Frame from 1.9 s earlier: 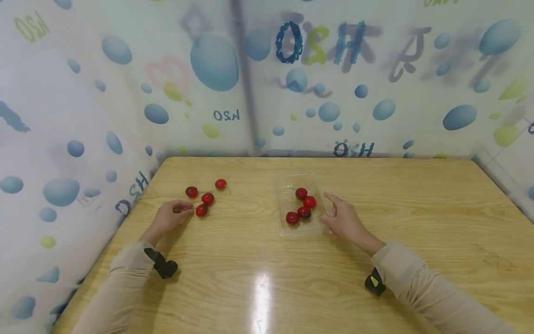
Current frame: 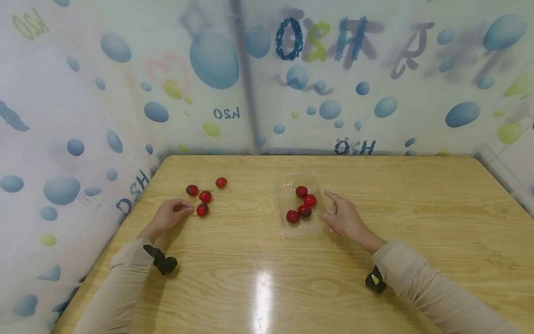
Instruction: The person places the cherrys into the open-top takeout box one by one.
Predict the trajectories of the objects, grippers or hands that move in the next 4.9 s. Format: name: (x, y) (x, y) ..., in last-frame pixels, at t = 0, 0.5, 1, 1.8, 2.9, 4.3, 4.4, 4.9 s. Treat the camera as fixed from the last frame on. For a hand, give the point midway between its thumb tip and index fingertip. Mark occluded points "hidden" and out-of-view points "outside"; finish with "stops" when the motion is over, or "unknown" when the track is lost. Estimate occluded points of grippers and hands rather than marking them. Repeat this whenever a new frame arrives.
pair of red cherries joined at the stems: (204, 203) (205, 204) (206, 204) (215, 202) (247, 194) (291, 193) (293, 191) (300, 197)
left hand: (187, 209) (187, 210) (188, 210) (195, 207) (226, 201) (268, 190) (270, 190) (278, 191)

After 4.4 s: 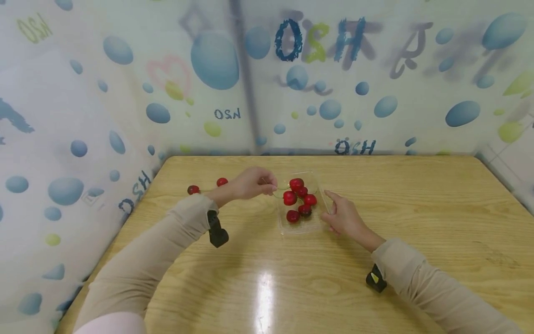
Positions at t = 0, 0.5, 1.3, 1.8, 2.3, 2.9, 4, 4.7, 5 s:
pair of red cherries joined at the stems: (293, 191) (300, 197) (310, 208) (307, 207) (306, 203) stops
left hand: (270, 190) (278, 191) (290, 199) (289, 197) (288, 194) (290, 196) (288, 189) (287, 185) (287, 183)

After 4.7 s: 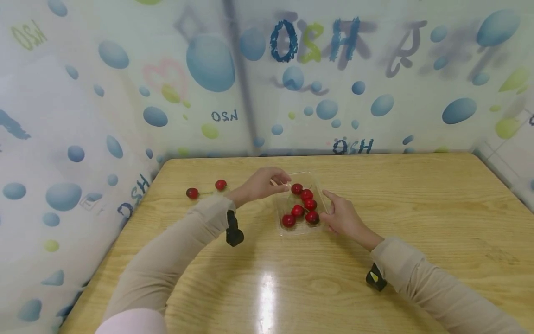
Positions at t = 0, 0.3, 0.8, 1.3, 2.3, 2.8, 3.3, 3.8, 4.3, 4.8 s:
left hand: (285, 185) (285, 184) (280, 181) (267, 182) (236, 188) (219, 190) (206, 192) stops

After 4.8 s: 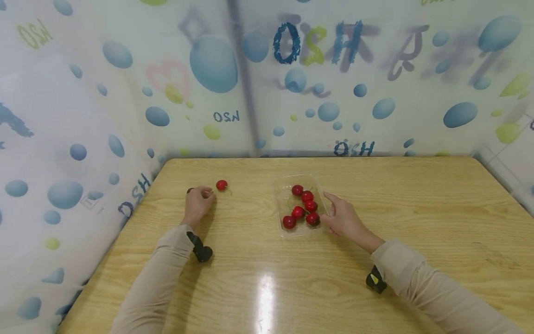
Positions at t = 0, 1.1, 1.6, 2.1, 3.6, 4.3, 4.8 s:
single red cherry with stem: (189, 190) (190, 191) (187, 193) (190, 189) (199, 185) (207, 184) (210, 176)
left hand: (208, 193) (206, 198) (203, 198) (200, 200) (197, 199) (194, 196) (195, 189)

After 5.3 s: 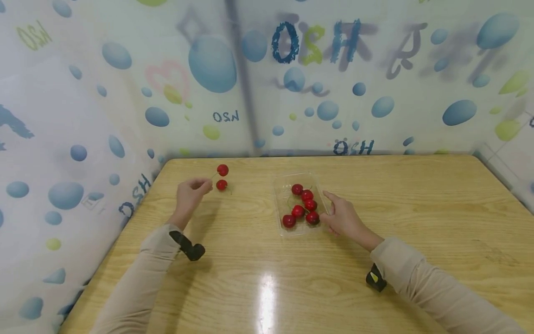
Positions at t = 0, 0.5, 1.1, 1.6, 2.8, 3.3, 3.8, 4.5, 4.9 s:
single red cherry with stem: (223, 170) (249, 175) (272, 184) (282, 193) (300, 196) (294, 196) stops
left hand: (207, 182) (230, 181) (251, 186) (266, 187) (290, 184) (284, 181) (281, 183) (280, 181) (278, 179)

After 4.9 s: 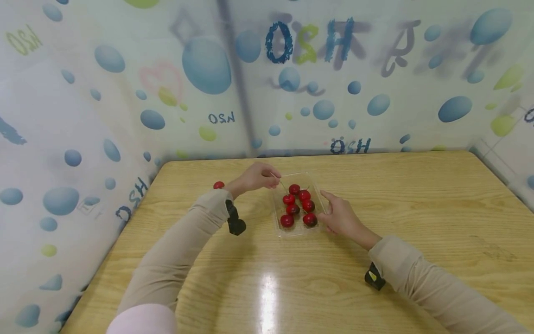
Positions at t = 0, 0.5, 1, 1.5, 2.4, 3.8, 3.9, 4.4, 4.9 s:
left hand: (274, 179) (264, 177) (256, 177) (243, 172) (219, 181) (223, 194) stops

